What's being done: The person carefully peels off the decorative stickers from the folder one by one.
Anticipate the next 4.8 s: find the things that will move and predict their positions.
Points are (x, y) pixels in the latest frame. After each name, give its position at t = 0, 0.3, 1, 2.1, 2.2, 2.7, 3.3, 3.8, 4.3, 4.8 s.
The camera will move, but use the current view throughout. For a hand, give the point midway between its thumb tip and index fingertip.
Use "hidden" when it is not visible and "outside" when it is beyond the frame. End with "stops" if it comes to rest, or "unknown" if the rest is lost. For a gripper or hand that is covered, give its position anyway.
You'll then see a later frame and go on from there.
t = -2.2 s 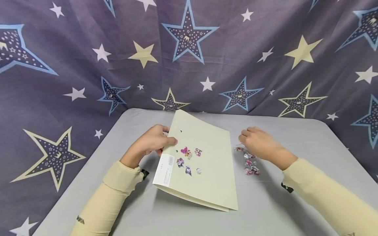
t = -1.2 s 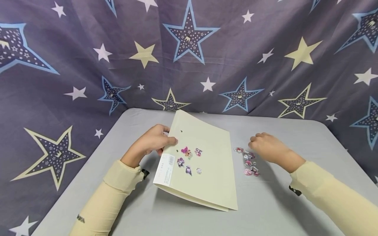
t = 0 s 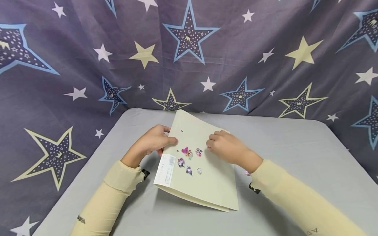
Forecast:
small pink and purple sticker: (199, 152) (199, 152) (198, 152) (198, 150) (199, 150) (209, 141) (235, 132) (254, 138) (250, 147) hidden
right hand: (204, 147) (199, 152) (195, 153) (197, 149) (198, 148) (208, 140) (234, 131) (256, 139) (247, 147) (229, 148)

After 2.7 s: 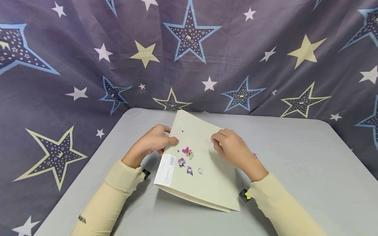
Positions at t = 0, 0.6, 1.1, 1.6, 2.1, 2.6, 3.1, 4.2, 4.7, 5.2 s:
small pink and purple sticker: (210, 141) (236, 132) (255, 137) (252, 147) hidden hidden hidden hidden hidden hidden
small pale round sticker: (200, 171) (200, 171) (200, 171) (200, 171) (200, 171) (200, 171) (200, 171) (200, 171) (200, 171) (209, 162)
right hand: (209, 140) (236, 131) (257, 139) (248, 147) (230, 148) (210, 158) (200, 165) (199, 169) (200, 169) (210, 160)

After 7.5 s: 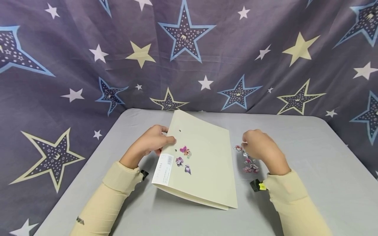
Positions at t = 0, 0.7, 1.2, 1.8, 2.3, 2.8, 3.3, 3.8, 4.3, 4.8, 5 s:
dark purple character sticker: (188, 169) (188, 169) (188, 169) (187, 168) (189, 169) (189, 168) (191, 166) (212, 148) (238, 139) (250, 147) (250, 147)
right hand: (238, 145) (201, 154) (188, 162) (184, 168) (184, 170) (186, 170) (194, 163) (211, 148) (239, 139) (251, 144) (251, 146)

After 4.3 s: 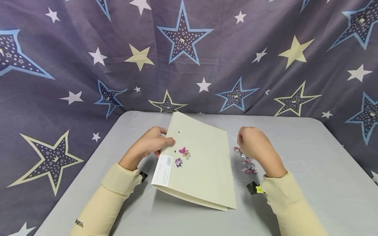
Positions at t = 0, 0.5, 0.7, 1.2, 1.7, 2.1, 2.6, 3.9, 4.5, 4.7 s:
dark purple character sticker: (236, 140) (248, 148) (247, 148) (247, 149) hidden hidden hidden hidden hidden hidden
right hand: (237, 140) (248, 145) (249, 146) (242, 148) (229, 145) (209, 144) (183, 148) (178, 164) stops

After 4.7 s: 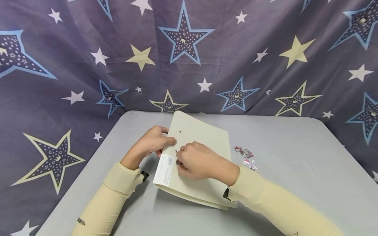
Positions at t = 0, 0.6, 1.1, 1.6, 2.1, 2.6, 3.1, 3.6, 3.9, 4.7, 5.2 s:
purple and white character sticker: (178, 163) (177, 163) (178, 162) (178, 160) (184, 157) (206, 146) (236, 147) (238, 151) (237, 152) hidden hidden
right hand: (180, 164) (178, 163) (175, 162) (179, 160) (186, 154) (208, 142) (232, 139) (237, 139) (229, 138) (202, 143) (190, 151)

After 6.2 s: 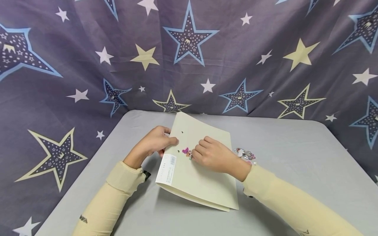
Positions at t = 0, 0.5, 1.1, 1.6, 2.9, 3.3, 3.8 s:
magenta character sticker: (187, 153) (187, 152) (186, 151) (187, 151) (201, 146) (220, 142) (240, 145)
right hand: (189, 154) (189, 153) (187, 153) (188, 152) (204, 142) (222, 140) (237, 140)

